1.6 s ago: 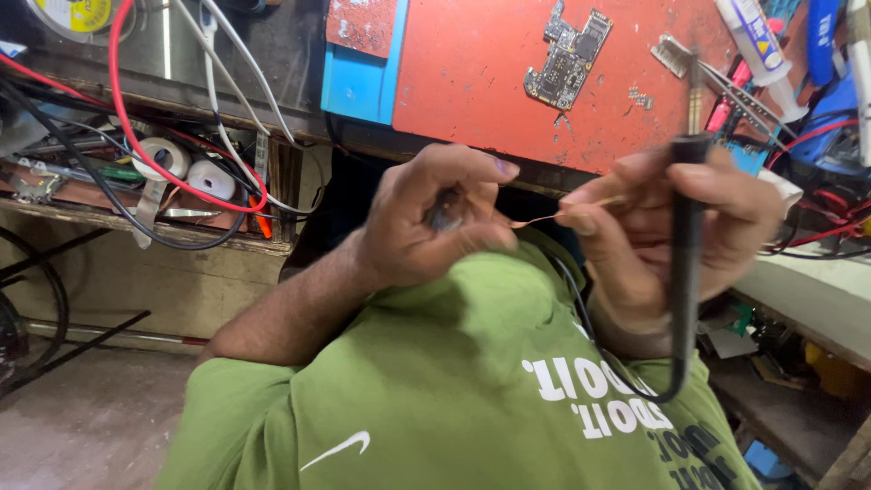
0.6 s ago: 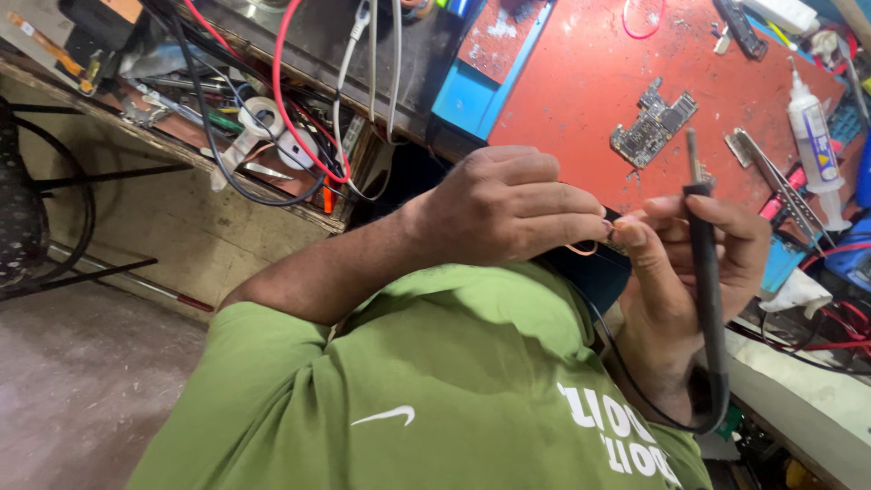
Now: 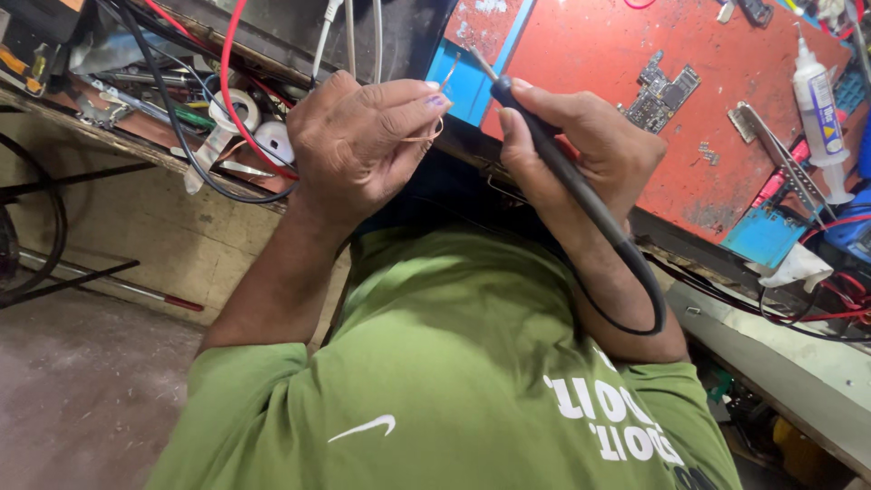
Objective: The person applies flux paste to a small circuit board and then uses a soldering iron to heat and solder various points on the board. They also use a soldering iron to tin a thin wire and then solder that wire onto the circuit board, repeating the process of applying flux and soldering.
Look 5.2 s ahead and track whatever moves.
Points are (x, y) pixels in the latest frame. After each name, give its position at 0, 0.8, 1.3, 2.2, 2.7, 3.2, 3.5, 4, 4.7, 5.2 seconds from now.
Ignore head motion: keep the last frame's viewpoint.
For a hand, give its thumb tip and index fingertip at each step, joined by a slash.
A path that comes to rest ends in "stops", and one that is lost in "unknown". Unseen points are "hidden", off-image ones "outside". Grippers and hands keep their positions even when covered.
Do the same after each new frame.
black soldering iron: (561, 166) (674, 255) (756, 273) (728, 272) (707, 274) (706, 276) (709, 274) (709, 275) (747, 266) (589, 186)
thin copper braid wire: (435, 125) (498, 156) (627, 174) (625, 173) (628, 177) (630, 177) (630, 177) (631, 178) (599, 191) (432, 194)
small circuit board: (659, 95) (659, 95) (659, 95) (668, 125) (672, 127) (675, 127) (678, 124) (681, 124) (667, 114) (667, 114)
left hand: (439, 119)/(445, 107) (493, 154)/(507, 141) (605, 175)/(628, 166) (606, 160)/(616, 156) (611, 168)/(617, 165) (609, 166)/(623, 164) (612, 167)/(622, 164) (611, 168)/(623, 165) (595, 180)/(598, 175) (452, 186)/(439, 181)
right hand: (513, 114)/(527, 87) (640, 202)/(663, 172) (705, 211)/(728, 198) (677, 198)/(697, 200) (672, 202)/(691, 203) (674, 205)/(688, 205) (680, 203)/(692, 204) (685, 203)/(695, 207) (712, 216)/(740, 209) (532, 130)/(549, 109)

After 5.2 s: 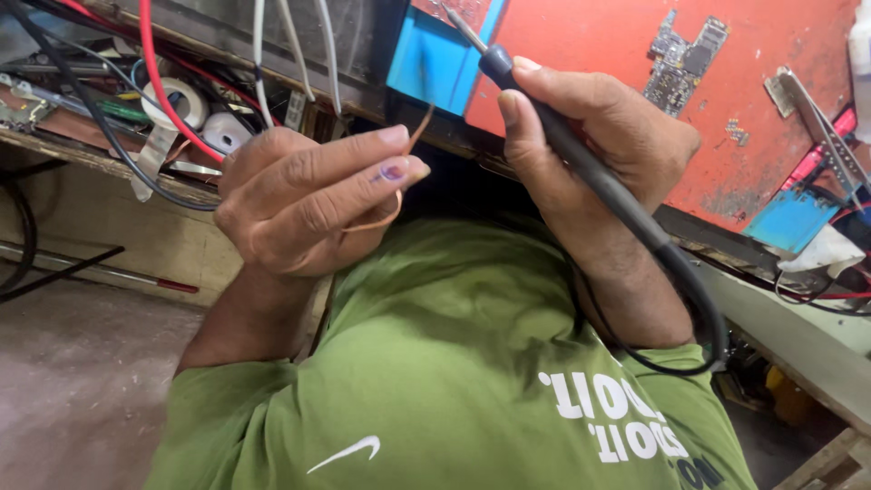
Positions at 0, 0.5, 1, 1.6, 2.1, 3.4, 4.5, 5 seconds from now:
black soldering iron: (585, 163) (568, 159) (732, 253) (722, 264) (713, 261) (720, 265) (789, 247) outside
thin copper braid wire: (400, 188) (381, 170) (502, 189) (622, 156) (623, 158) (630, 162) (635, 176) (617, 142)
small circuit board: (682, 64) (682, 64) (682, 64) (694, 93) (692, 94) (700, 96) (723, 70) (723, 70)
left hand: (423, 175)/(406, 173) (401, 157)/(382, 152) (510, 177)/(512, 170) (604, 146)/(610, 139) (603, 146)/(609, 141) (610, 149)/(615, 145) (616, 163)/(626, 160) (613, 119)/(621, 131)
right hand: (516, 98)/(535, 72) (496, 88)/(513, 60) (685, 220)/(722, 189) (684, 183)/(704, 180) (680, 184)/(698, 182) (672, 188)/(696, 182) (748, 195)/(781, 175) unknown

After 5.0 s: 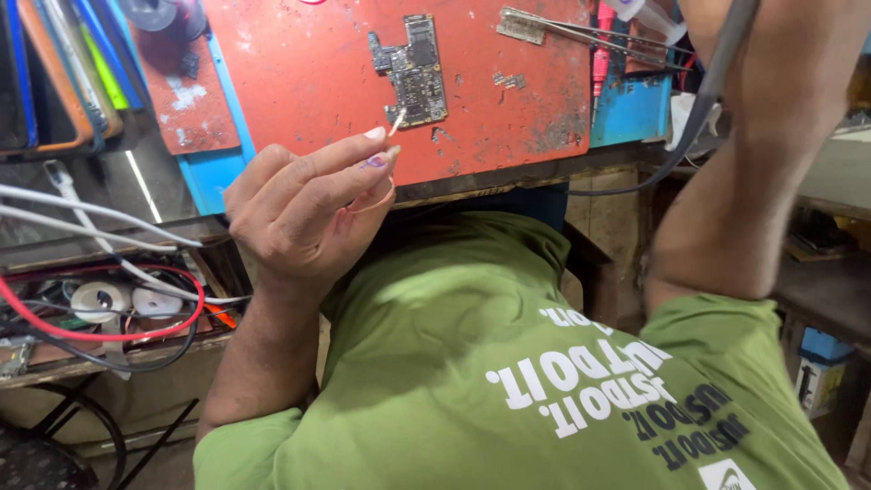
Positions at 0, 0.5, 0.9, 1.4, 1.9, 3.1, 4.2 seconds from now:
black soldering iron: (654, 98) (722, 16) (736, 113) (541, 191) (547, 181) (542, 187) (719, 70)
thin copper braid wire: (391, 174) (405, 172) (405, 174) (402, 184) (398, 185) (399, 188) (410, 173)
blue-handled wire cutters: hidden hidden (677, 60) (476, 168) (479, 164) (469, 160) (647, 8)
left hand: (384, 155)/(376, 170) (401, 181)/(394, 191) (401, 188)/(396, 192) (401, 186)/(396, 193) (400, 186)/(392, 197) (400, 191)/(393, 201) (395, 179)/(399, 183)

